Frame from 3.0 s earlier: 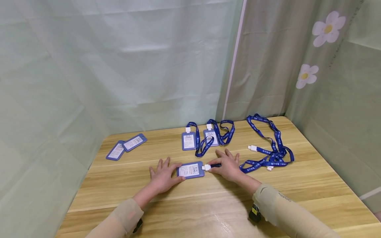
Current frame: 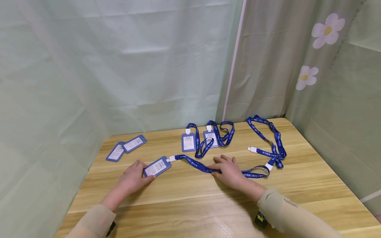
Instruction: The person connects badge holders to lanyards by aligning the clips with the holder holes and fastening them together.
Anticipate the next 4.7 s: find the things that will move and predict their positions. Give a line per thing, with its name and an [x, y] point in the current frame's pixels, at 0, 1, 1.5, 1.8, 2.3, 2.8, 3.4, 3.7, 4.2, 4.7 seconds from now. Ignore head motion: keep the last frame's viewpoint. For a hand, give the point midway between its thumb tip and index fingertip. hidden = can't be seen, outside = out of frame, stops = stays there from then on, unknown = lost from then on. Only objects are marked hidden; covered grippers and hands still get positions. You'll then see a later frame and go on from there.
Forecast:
blue badge holder: [157, 167] [155, 164] [155, 164] [156, 162] [159, 155] [161, 152] [161, 151] [163, 149] [165, 146] [168, 145]
blue lanyard with white clip: [210, 171] [201, 169] [201, 168] [196, 167] [189, 165] [190, 166] [191, 167] [188, 166] [184, 161] [183, 157]
left hand: [144, 174] [143, 169] [144, 181] [146, 180] [154, 170] [157, 166] [158, 165] [161, 163] [162, 158] [165, 156]
right hand: [204, 171] [205, 173] [214, 187] [209, 188] [196, 180] [199, 183] [205, 184] [201, 180] [198, 171] [199, 163]

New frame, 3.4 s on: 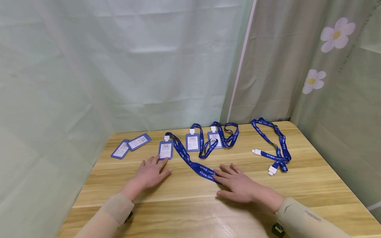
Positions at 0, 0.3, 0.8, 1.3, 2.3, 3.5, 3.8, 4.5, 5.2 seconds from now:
blue badge holder: [166, 150] [168, 148] [170, 146] [172, 144] stops
blue lanyard with white clip: [195, 167] [192, 166] [188, 161] [187, 156] stops
blue lanyard with white clip: [278, 143] [278, 143] [278, 143] [278, 143] [278, 143] [278, 143] [280, 140] [279, 139] [278, 136]
left hand: [162, 164] [165, 162] [166, 157] [169, 155] [169, 154] [201, 168] [216, 173] unknown
right hand: [209, 185] [204, 180] [202, 171] [203, 163] [206, 164] [246, 155] [251, 154] [253, 153] [256, 144]

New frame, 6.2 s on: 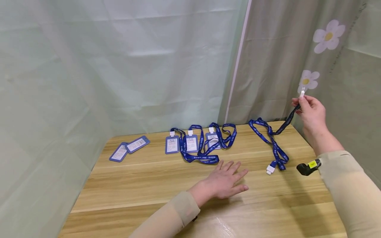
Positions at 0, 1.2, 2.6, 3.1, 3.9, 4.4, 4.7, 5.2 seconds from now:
blue lanyard with white clip: [278, 132] [288, 166] [281, 167] stops
blue badge holder: [137, 144] [137, 144] [137, 144] [138, 144] [141, 145] [146, 151] [147, 153] [154, 163]
left hand: [243, 179] [225, 182] [156, 156] [141, 151] [140, 151] [143, 157] [143, 159] [147, 168]
right hand: [295, 95] [253, 129] [218, 172] [219, 169] [219, 171] [219, 172] stops

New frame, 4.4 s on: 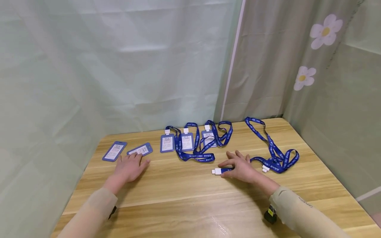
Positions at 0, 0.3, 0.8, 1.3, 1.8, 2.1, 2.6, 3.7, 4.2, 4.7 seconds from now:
blue badge holder: [140, 151] [141, 152] [148, 162] [167, 173] [189, 177] [192, 177] [192, 176] [196, 176] stops
left hand: [138, 157] [137, 158] [141, 168] [159, 179] [182, 182] [181, 179] stops

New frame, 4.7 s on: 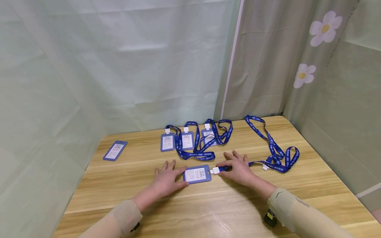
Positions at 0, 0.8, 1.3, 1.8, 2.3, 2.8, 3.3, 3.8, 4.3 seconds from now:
blue lanyard with white clip: [276, 167] [276, 166] [276, 166] [276, 166] [276, 166] [275, 166] [275, 166] [274, 167] [265, 167]
blue badge holder: [197, 174] [197, 175] hidden hidden hidden hidden [198, 174] [195, 175] [186, 177]

